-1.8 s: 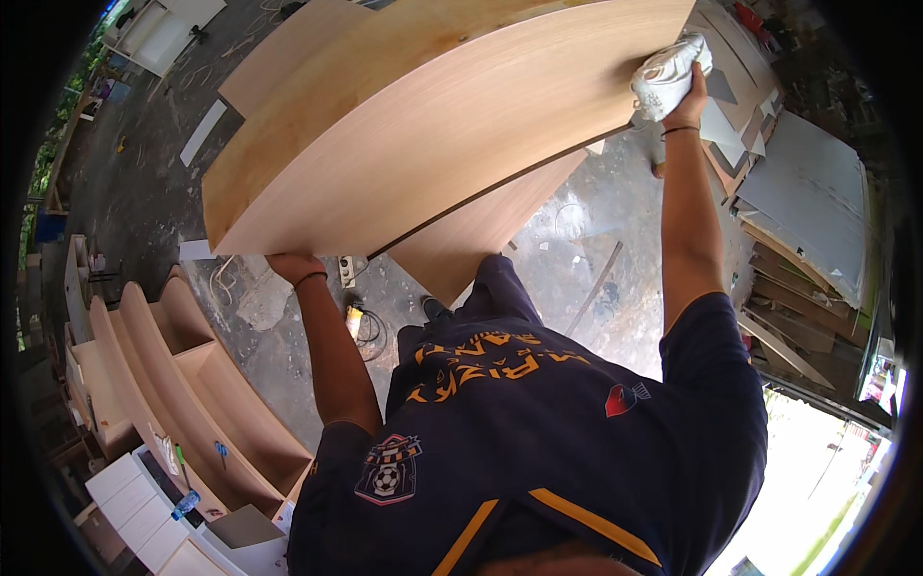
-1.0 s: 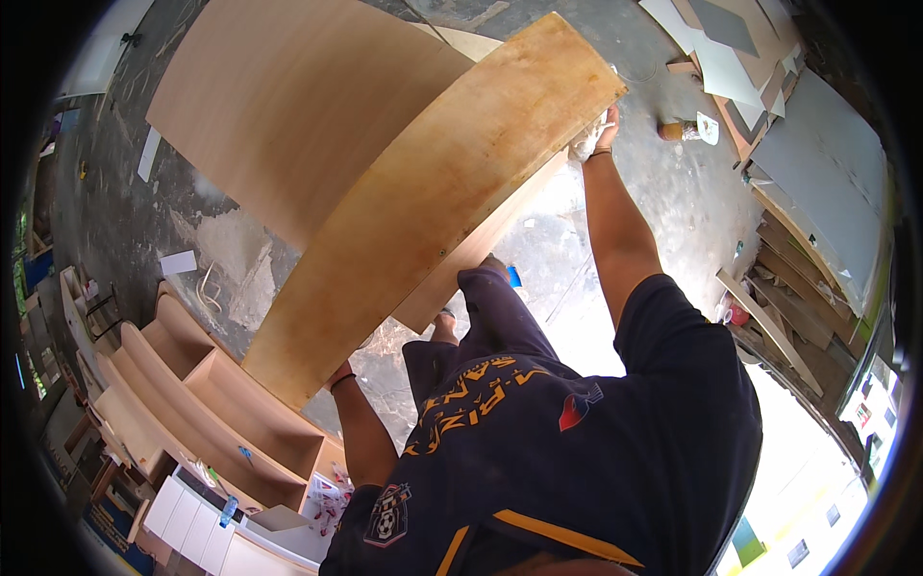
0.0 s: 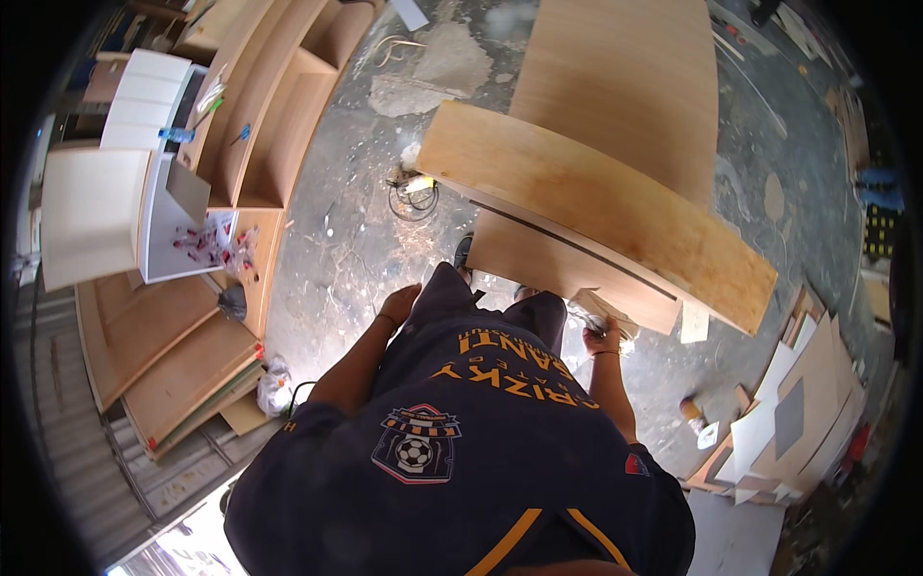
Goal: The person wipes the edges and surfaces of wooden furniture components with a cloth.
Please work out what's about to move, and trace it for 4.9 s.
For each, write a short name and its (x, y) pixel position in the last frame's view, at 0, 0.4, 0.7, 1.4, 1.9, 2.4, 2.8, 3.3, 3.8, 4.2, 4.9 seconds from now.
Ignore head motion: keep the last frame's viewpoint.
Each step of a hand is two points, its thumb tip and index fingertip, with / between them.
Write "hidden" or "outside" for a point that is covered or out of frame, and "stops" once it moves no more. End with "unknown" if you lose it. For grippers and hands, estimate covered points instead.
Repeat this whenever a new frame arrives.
white cloth rag: (603, 317) (546, 259) (534, 261) (530, 268) stops
thin wood-grain laminate sheet: (187, 190) (187, 190) (187, 190) (187, 190) (187, 190) (181, 201) (150, 224) (155, 294) (262, 318) (350, 435) (361, 446)
left hand: (414, 294)/(414, 281) (403, 344)/(391, 340) (370, 365)/(364, 360) (334, 332)/(322, 327) (223, 256)/(232, 263) (205, 224)/(212, 221) (155, 240)/(159, 231) (160, 295)/(164, 280) (180, 290)/(196, 322) (264, 273)/(279, 239) (292, 298)/(303, 253)
right hand: (608, 313)/(599, 313) (574, 257)/(562, 260) (569, 252)/(572, 263) (459, 277)/(467, 271) (401, 223)/(413, 216) (382, 367)/(389, 361) (368, 311)/(385, 307) (316, 316)/(332, 300) (287, 355)/(309, 338) (363, 497)/(388, 486) (367, 541)/(386, 525)

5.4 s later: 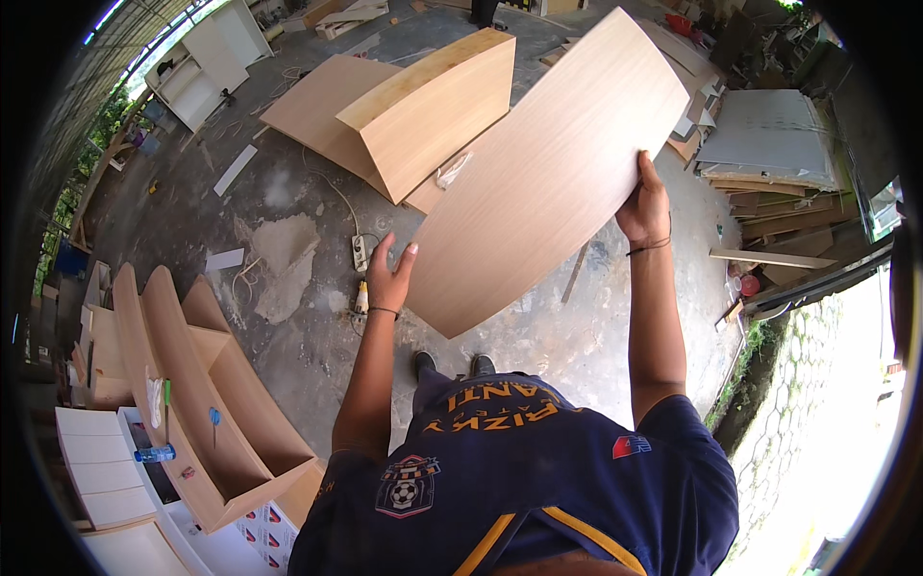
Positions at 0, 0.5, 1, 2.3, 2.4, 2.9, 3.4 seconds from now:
thin wood-grain laminate sheet: (545, 180) (540, 198) (467, 120) (401, 84) stops
left hand: (412, 248)/(386, 235) (377, 230)/(380, 226) (352, 186)/(357, 189) (344, 144)/(346, 150) stops
right hand: (646, 153)/(622, 142) (688, 198)/(671, 182) (630, 112)/(618, 105) (516, 51)/(512, 56) (517, 51)/(513, 57) (525, 56)/(519, 62) (525, 55)/(521, 61)

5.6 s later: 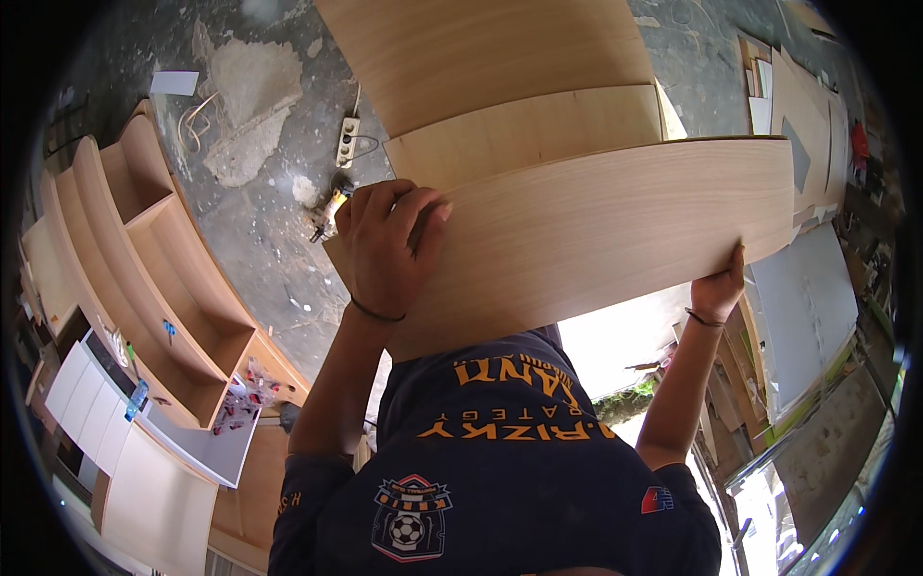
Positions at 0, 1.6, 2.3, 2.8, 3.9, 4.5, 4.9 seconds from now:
thin wood-grain laminate sheet: (577, 242) (611, 218) (621, 203) (656, 189) (659, 187) (660, 178) (645, 177)
left hand: (440, 211)/(432, 198) (423, 213)/(412, 200) (458, 188)/(444, 169) (714, 126)/(700, 101) (711, 130)/(695, 105) (704, 116)/(682, 90) (701, 106)/(683, 93)
right hand: (741, 247)/(730, 223) (726, 241)/(718, 221) (725, 229)/(717, 209) (717, 229)/(695, 211) (708, 221)/(680, 212) (729, 179)/(761, 162) (722, 142)/(753, 131)

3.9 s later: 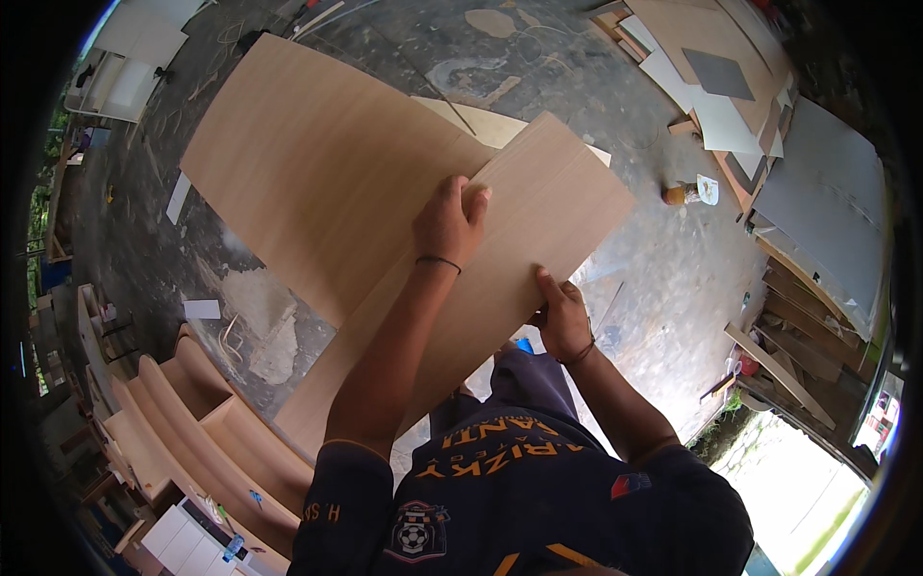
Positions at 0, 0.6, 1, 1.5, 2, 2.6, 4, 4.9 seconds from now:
white cloth rag: hidden (466, 346) (466, 346) (466, 346) (466, 346) (466, 346) (463, 339) (582, 405)
thin wood-grain laminate sheet: (469, 281) (464, 274) (463, 278) (428, 285) (424, 285) (407, 310) (402, 296) (414, 295)
left hand: (484, 192)/(462, 183) (478, 182)/(453, 178) (471, 177)/(455, 179) (321, 357)/(297, 348) (310, 359)/(304, 361) (317, 409)/(325, 395) (304, 433)/(310, 421) (320, 423)/(324, 412)
right hand: (544, 268)/(525, 277) (528, 217)/(550, 165) (509, 187)/(538, 140) (489, 212)/(504, 160) (364, 358)/(361, 305) (398, 299)/(427, 241) (453, 337)/(478, 334) (578, 387)/(571, 373)

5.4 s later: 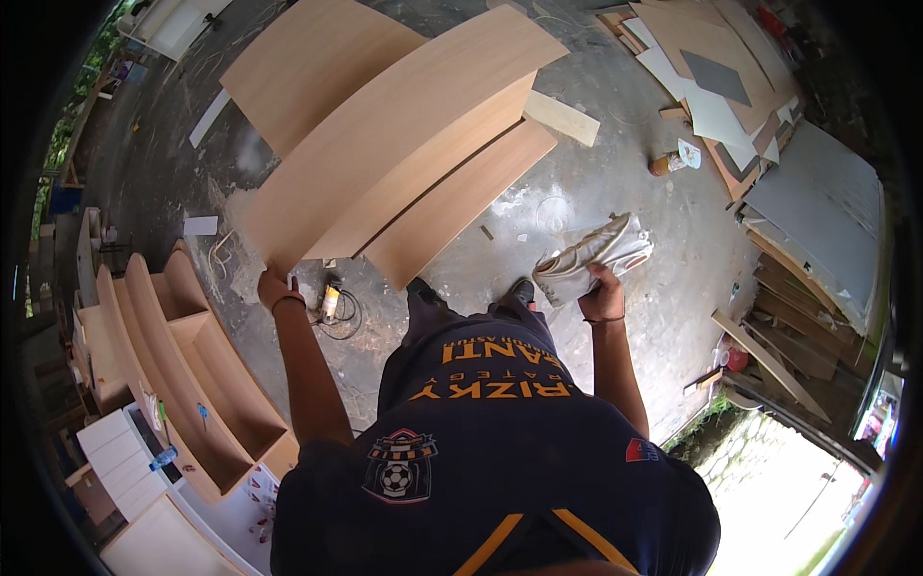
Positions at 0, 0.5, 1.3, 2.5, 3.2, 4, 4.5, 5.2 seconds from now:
white cloth rag: (594, 256) (635, 160) (551, 72) (394, 165) (441, 129) (547, 84) (582, 74) (526, 75)
thin wood-grain laminate sheet: (389, 130) (380, 126) (403, 137) (392, 157) (368, 160) (420, 140) (424, 133) (408, 150)
left hand: (265, 259)/(268, 262) (232, 233)/(226, 263) (246, 243)/(251, 274) (250, 227)/(265, 253) (255, 234)/(264, 256) (244, 263)/(255, 292) (243, 274)/(253, 297) (246, 267)/(256, 292)
right hand: (593, 267)/(587, 244) (656, 160)/(639, 131) (555, 55)/(537, 57) (393, 155)/(371, 175) (442, 123)/(410, 141) (559, 68)/(525, 66) (592, 58)/(564, 54) (535, 59)/(510, 64)

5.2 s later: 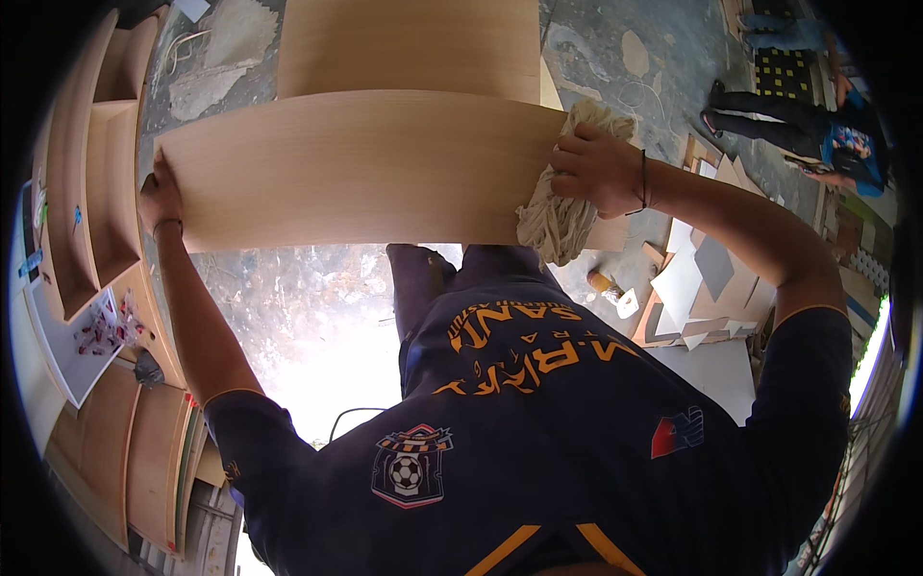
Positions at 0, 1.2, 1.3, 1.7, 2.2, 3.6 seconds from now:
white cloth rag: (573, 183) (226, 224) (216, 227) (190, 236) (270, 162) (701, 288)
thin wood-grain laminate sheet: (382, 170) (283, 203) (280, 206) (289, 200) (303, 155) (407, 154)
left hand: (161, 155)/(162, 175) (159, 155)/(208, 158) (155, 158)/(207, 161) (151, 155)/(202, 144) (178, 135)/(219, 122) (245, 202)/(236, 189)
right hand: (593, 202)/(566, 189) (239, 227)/(221, 234) (231, 228)/(209, 241) (207, 234)/(186, 247) (303, 170)/(257, 174) (707, 322)/(705, 295)

